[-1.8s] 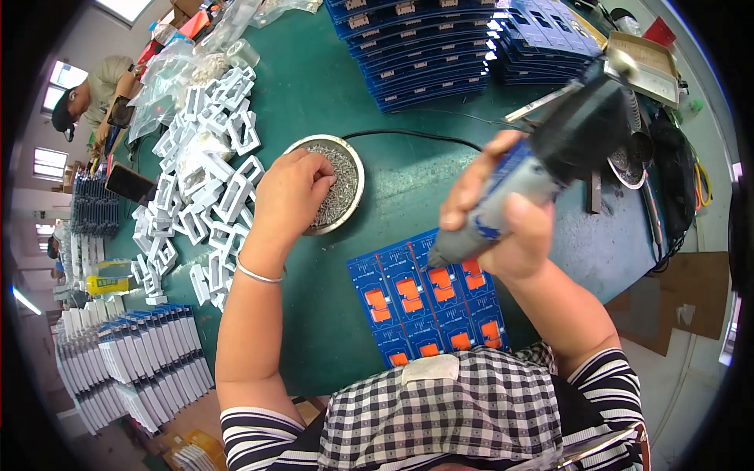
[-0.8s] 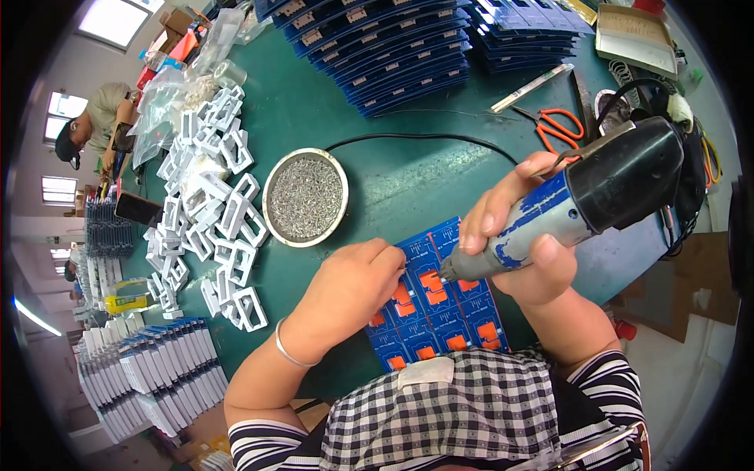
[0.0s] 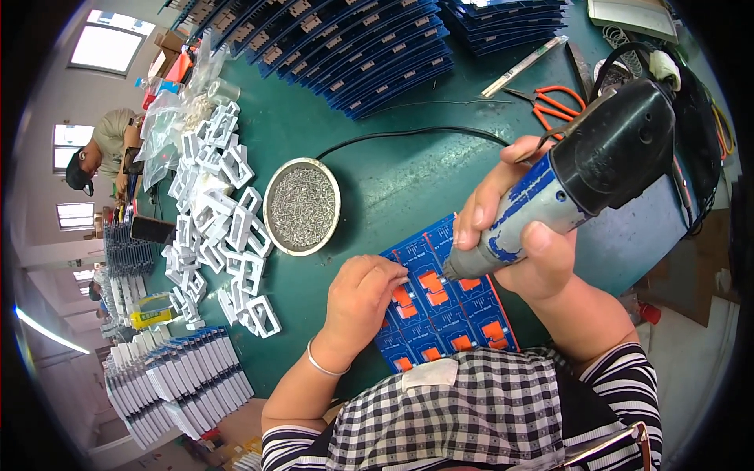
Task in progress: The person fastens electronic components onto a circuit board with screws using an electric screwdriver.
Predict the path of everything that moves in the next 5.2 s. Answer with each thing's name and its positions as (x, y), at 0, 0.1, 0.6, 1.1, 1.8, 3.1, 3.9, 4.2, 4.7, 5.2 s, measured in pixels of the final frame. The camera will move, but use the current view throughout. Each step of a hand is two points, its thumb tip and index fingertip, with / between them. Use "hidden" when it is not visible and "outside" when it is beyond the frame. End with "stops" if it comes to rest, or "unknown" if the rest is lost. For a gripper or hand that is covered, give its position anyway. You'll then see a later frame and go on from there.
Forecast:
blue, grey and black electric screwdriver: (556, 186) (554, 186) (552, 187) (498, 253) (458, 226) (606, 188) (544, 196) (539, 201) (407, 201) (574, 163)
left hand: (399, 281)/(397, 272) (400, 282)/(398, 273) (406, 278)/(404, 270) (410, 276)/(398, 271) (393, 267)/(388, 262) (426, 266)/(423, 258) (431, 264)/(420, 260) (427, 264)/(418, 260) (314, 208)/(311, 194) (301, 196)/(298, 191)
right hand: (527, 230)/(504, 140) (524, 232)/(503, 141) (520, 234)/(502, 142) (399, 320)/(382, 198) (367, 308)/(350, 201) (601, 223)/(569, 119) (410, 302)/(403, 169) (400, 313)/(387, 184) (374, 285)/(349, 203) (575, 194)/(529, 108)

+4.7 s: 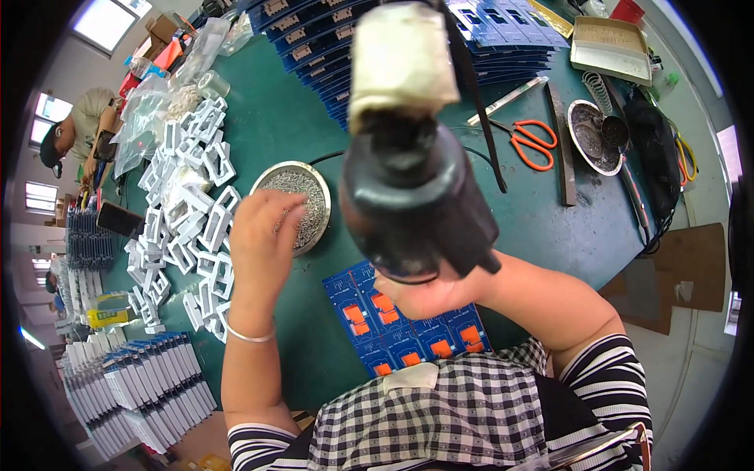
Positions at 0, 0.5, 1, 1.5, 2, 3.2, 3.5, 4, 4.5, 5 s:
blue, grey and black electric screwdriver: (412, 206) (555, 181) (576, 192) (578, 189) (570, 187) (573, 186) (574, 186) (577, 185) (554, 218) (535, 204)
left hand: (300, 212)/(299, 198) (284, 201)/(281, 196) (401, 274)/(405, 267) (399, 274)/(405, 265) (275, 213)/(272, 207) (404, 273)/(406, 264) (405, 274)/(409, 267) (418, 273)/(423, 263) (361, 284)/(361, 282) (360, 284)/(364, 273)
right hand: (373, 285)/(360, 203) (557, 203)/(521, 137) (580, 211)/(549, 145) (569, 213)/(544, 147) (564, 206)/(539, 144) (562, 210)/(535, 143) (561, 212)/(536, 144) (570, 203)/(545, 139) (465, 278)/(470, 159) (446, 279)/(443, 167)

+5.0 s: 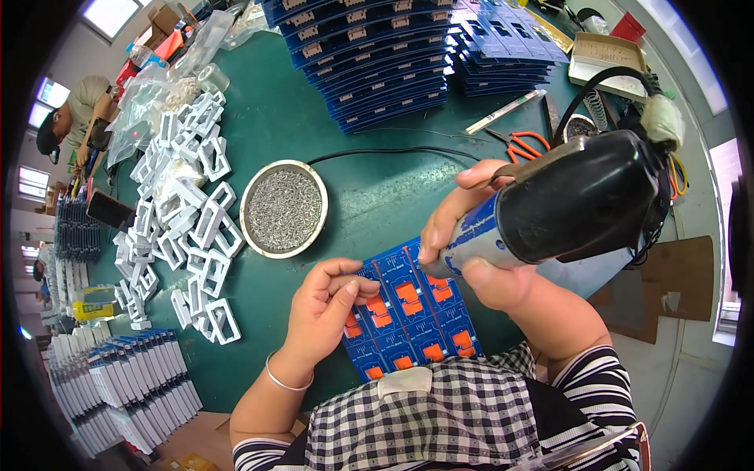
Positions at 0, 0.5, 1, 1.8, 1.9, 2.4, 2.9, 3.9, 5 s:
blue, grey and black electric screwdriver: (536, 212) (475, 233) (503, 162) (612, 221) (611, 228) (575, 217) (493, 213) (610, 258) (607, 273)
left hand: (355, 285)/(359, 275) (353, 285)/(352, 274) (381, 279)/(384, 274) (423, 265)/(429, 255) (422, 264)/(427, 254) (425, 263)/(432, 251) (350, 223)/(351, 211) (263, 202)/(263, 195) (442, 301)/(449, 289)
right hand: (448, 280)/(449, 173) (396, 311)/(383, 213) (447, 230)/(431, 160) (597, 250)/(586, 168) (556, 268)/(561, 165) (494, 264)/(510, 179) (422, 274)/(421, 189) (629, 271)/(613, 210) (581, 300)/(586, 222)

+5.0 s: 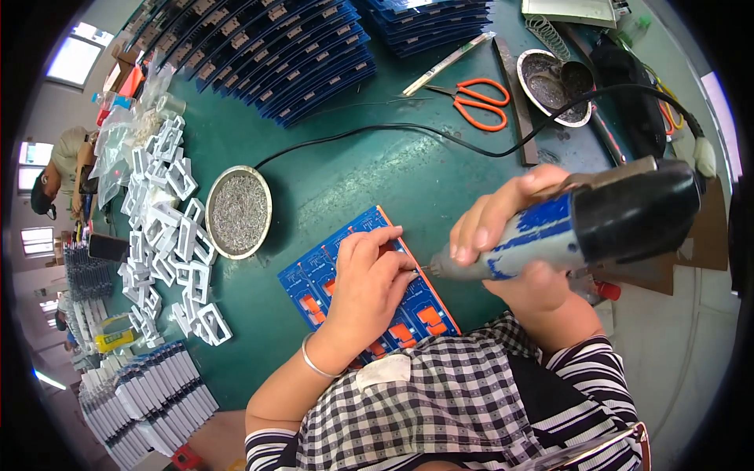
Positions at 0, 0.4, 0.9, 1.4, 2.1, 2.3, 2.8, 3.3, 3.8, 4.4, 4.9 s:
blue, grey and black electric screwdriver: (568, 231) (536, 262) (509, 295) (507, 288) (472, 270) (512, 205) (550, 219) (549, 214) (544, 215) (546, 216) (517, 274)
right hand: (530, 271)/(530, 166) (452, 322)/(462, 202) (418, 335)/(437, 232) (423, 337)/(444, 220) (401, 318)/(398, 225) (507, 239)/(480, 138) (558, 249)/(520, 144) (537, 252)/(511, 155) (523, 255)/(501, 161) (512, 261)/(495, 164) (429, 339)/(437, 213)

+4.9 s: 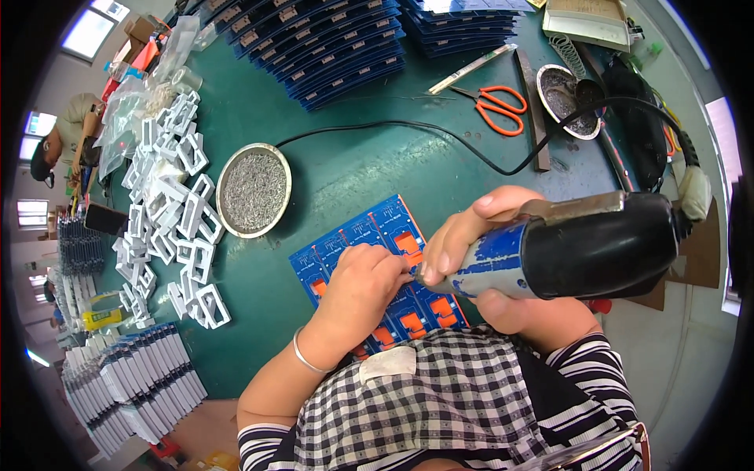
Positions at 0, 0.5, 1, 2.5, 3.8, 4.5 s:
blue, grey and black electric screwdriver: (548, 252) (524, 275) (472, 297) (506, 270) (531, 254) (522, 251)
left hand: (403, 280)/(400, 271) (402, 281)/(402, 272) (363, 282)/(358, 273) (398, 283)/(391, 275) (253, 190)/(251, 188) (371, 293)/(376, 279)
right hand: (464, 315)/(479, 195) (431, 316)/(446, 219) (381, 316)/(385, 249) (425, 325)/(428, 225) (529, 301)/(509, 165) (478, 309)/(466, 191)

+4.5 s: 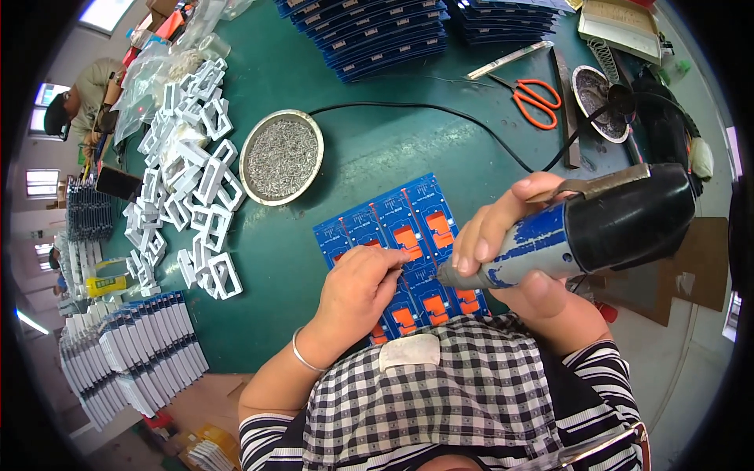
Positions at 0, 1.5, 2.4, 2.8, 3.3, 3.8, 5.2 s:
blue, grey and black electric screwdriver: (568, 235) (504, 259) (440, 260) (539, 188) (551, 225) (558, 224) (452, 271)
left hand: (395, 273)/(403, 258) (393, 272)/(400, 234) (399, 314)/(401, 303) (412, 314)/(417, 306) (380, 280)/(381, 272) (390, 279)/(390, 270) (344, 239)/(340, 227)
right hand: (523, 290)/(516, 172) (406, 288)/(405, 219) (361, 304)/(342, 228) (523, 195)/(501, 129) (524, 265)/(513, 155) (522, 267)/(517, 159) (368, 331)/(354, 234)

